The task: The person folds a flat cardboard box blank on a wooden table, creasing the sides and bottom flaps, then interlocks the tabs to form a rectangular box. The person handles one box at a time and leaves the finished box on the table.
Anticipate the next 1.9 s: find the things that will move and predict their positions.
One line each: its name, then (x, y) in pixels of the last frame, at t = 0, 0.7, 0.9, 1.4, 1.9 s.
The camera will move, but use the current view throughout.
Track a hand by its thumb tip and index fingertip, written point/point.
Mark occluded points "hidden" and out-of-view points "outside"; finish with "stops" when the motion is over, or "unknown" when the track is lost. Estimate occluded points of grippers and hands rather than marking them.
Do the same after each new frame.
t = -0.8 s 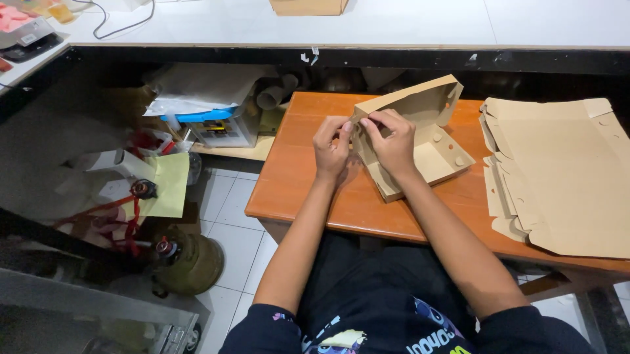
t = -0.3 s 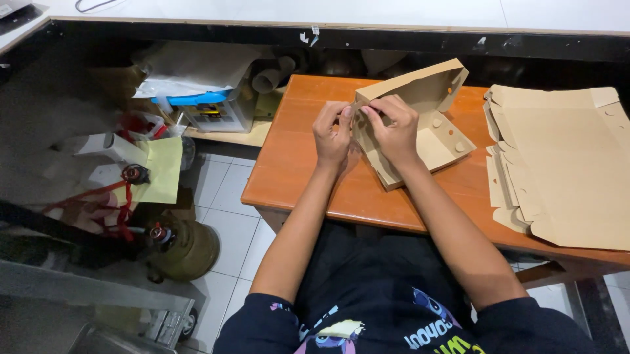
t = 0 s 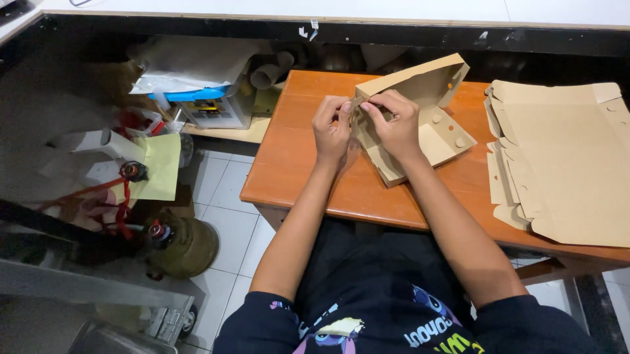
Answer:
left hand: (348, 100)/(354, 103) (359, 103)/(359, 102) (362, 107)/(350, 89) (364, 110)/(355, 88) (371, 114)/(354, 90)

